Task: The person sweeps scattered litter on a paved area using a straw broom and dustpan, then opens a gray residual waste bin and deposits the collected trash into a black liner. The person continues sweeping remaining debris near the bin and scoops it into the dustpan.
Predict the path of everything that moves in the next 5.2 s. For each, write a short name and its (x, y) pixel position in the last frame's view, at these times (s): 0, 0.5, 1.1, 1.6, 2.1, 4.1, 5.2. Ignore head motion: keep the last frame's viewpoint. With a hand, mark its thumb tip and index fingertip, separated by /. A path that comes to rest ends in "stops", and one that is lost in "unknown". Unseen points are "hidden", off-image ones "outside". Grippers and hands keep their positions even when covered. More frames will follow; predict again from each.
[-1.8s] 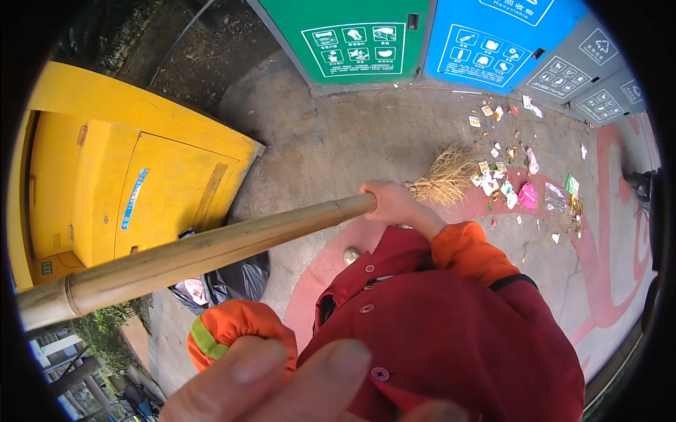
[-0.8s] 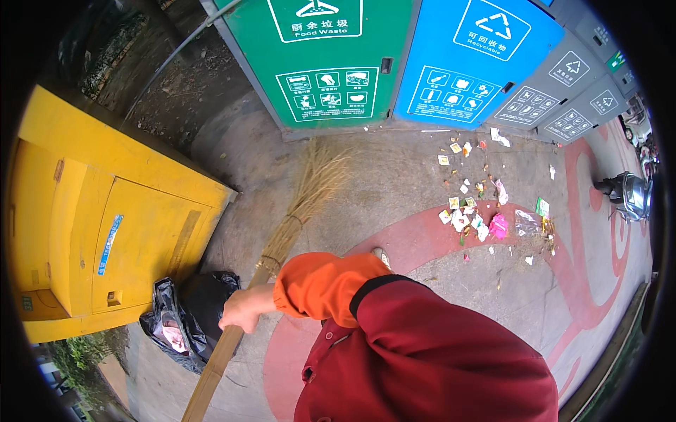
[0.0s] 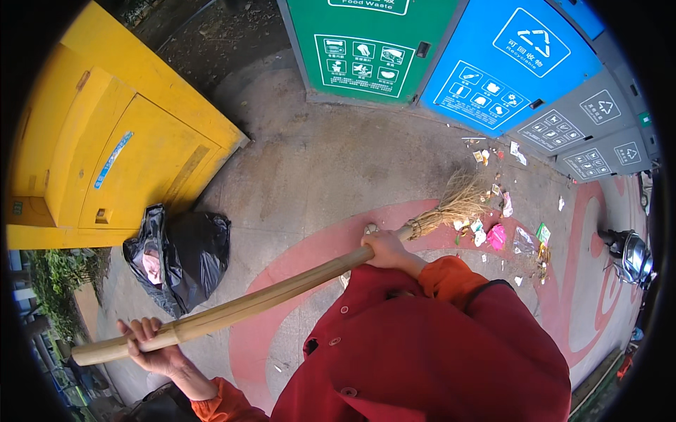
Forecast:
straw broom with bamboo handle: (338, 266) (303, 233) (454, 197) (467, 210) (480, 250) outside outside
litter pile of wrappers and paper scraps: (494, 227) (496, 226) (496, 226) (556, 218) (548, 241) (525, 257) (525, 257)
left hand: (131, 341)/(120, 317) outside outside/(290, 393) (145, 392)/(136, 363) (390, 353)/(369, 319) unknown
right hand: (364, 259)/(366, 246) (278, 269)/(272, 266) (420, 203)/(422, 194) (434, 221)/(438, 204) (462, 245)/(467, 236) outside outside

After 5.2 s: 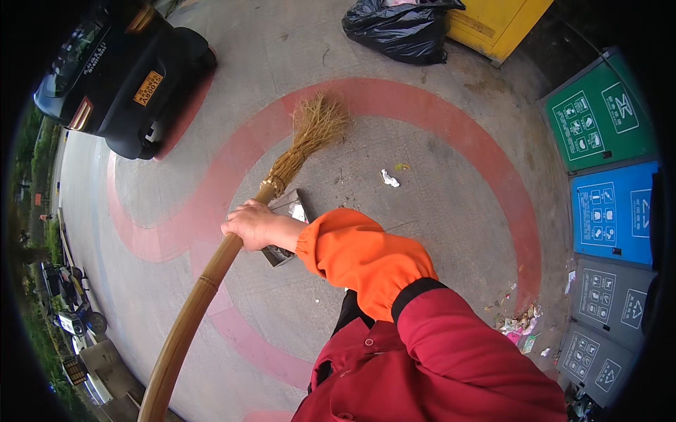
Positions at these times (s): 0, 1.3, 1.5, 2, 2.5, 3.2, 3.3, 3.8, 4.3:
straw broom with bamboo handle: (232, 245) (184, 219) (171, 234) (160, 200) (210, 147) (262, 256) (242, 273) (189, 289) (230, 397)
right hand: (243, 239)/(236, 233) (194, 218)/(188, 209) (231, 209)/(227, 201) (196, 193)/(189, 189) (237, 144)/(234, 135) (334, 256)/(336, 250) (309, 269)/(310, 264) (208, 275)/(204, 269) (231, 374)/(233, 371)

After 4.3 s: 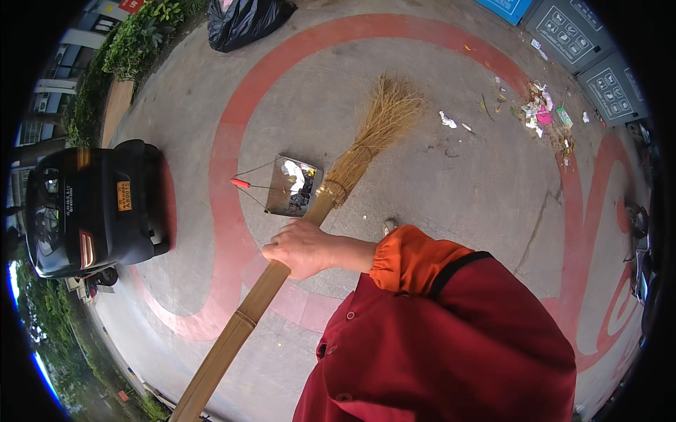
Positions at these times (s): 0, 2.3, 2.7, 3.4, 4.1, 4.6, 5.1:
straw broom with bamboo handle: (280, 269) (473, 285) (409, 219) (504, 162) (464, 61) (456, 13) outside
litter pile of wrappers and paper scraps: (544, 114) (544, 114) (544, 114) (590, 96) (542, 119) stops
right hand: (283, 266)/(281, 257) (462, 275)/(454, 271) (375, 218)/(371, 213) (477, 178)/(477, 169) (439, 83)/(441, 73) (431, 42)/(431, 36) outside

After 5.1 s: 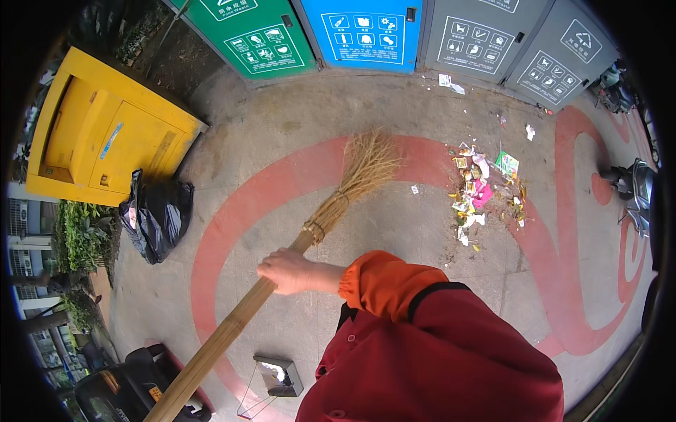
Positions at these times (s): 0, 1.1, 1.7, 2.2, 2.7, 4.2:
straw broom with bamboo handle: (269, 283) (323, 127) (359, 59) (373, 55) (374, 34) (479, 18)
litter pile of wrappers and paper scraps: (481, 190) (481, 190) (481, 190) (483, 74) (476, 234) (476, 234)
right hand: (275, 286)/(274, 275) (327, 154)/(324, 148) (336, 81)/(337, 74) (370, 89)/(375, 84) (346, 34)/(348, 30) (464, 44)/(467, 42)

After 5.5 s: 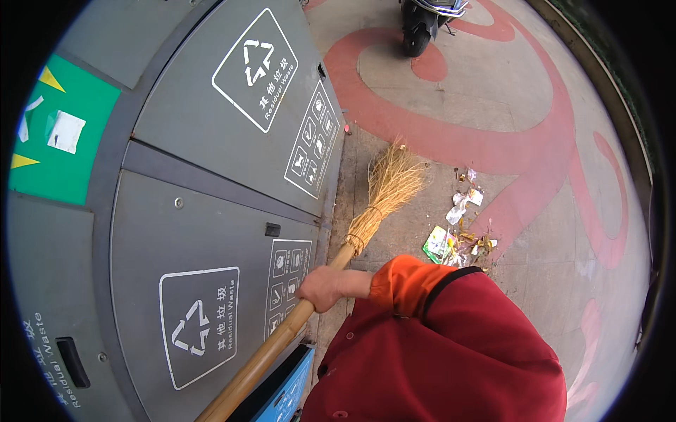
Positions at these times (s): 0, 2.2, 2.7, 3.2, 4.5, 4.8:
straw broom with bamboo handle: (312, 298) (450, 121) (451, 165) (427, 28) (462, 17) (466, 7)
litter pile of wrappers and paper scraps: (458, 232) (458, 232) (488, 260) (481, 249) stops
left hand: outside (176, 63)/outside unknown
right hand: (318, 304)/(309, 299) (413, 136)/(410, 125) (449, 168)/(455, 155) (397, 63)/(391, 56) (452, 46)/(445, 44) (464, 42)/(456, 40)

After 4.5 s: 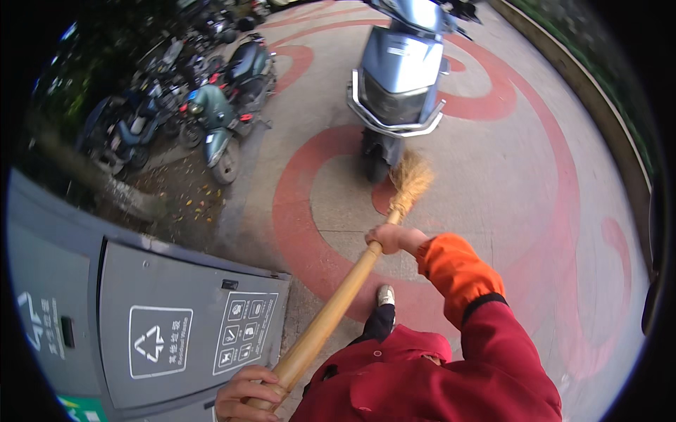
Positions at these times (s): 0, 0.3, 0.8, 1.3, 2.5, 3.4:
straw broom with bamboo handle: (364, 264) (362, 264) (429, 276) (490, 338) (579, 391) outside
left hand: outside/(263, 416) outside unknown
right hand: (378, 251)/(367, 248) (396, 245)/(384, 243) (426, 287)/(413, 294) (508, 390)/(499, 395) (563, 382)/(563, 385) outside

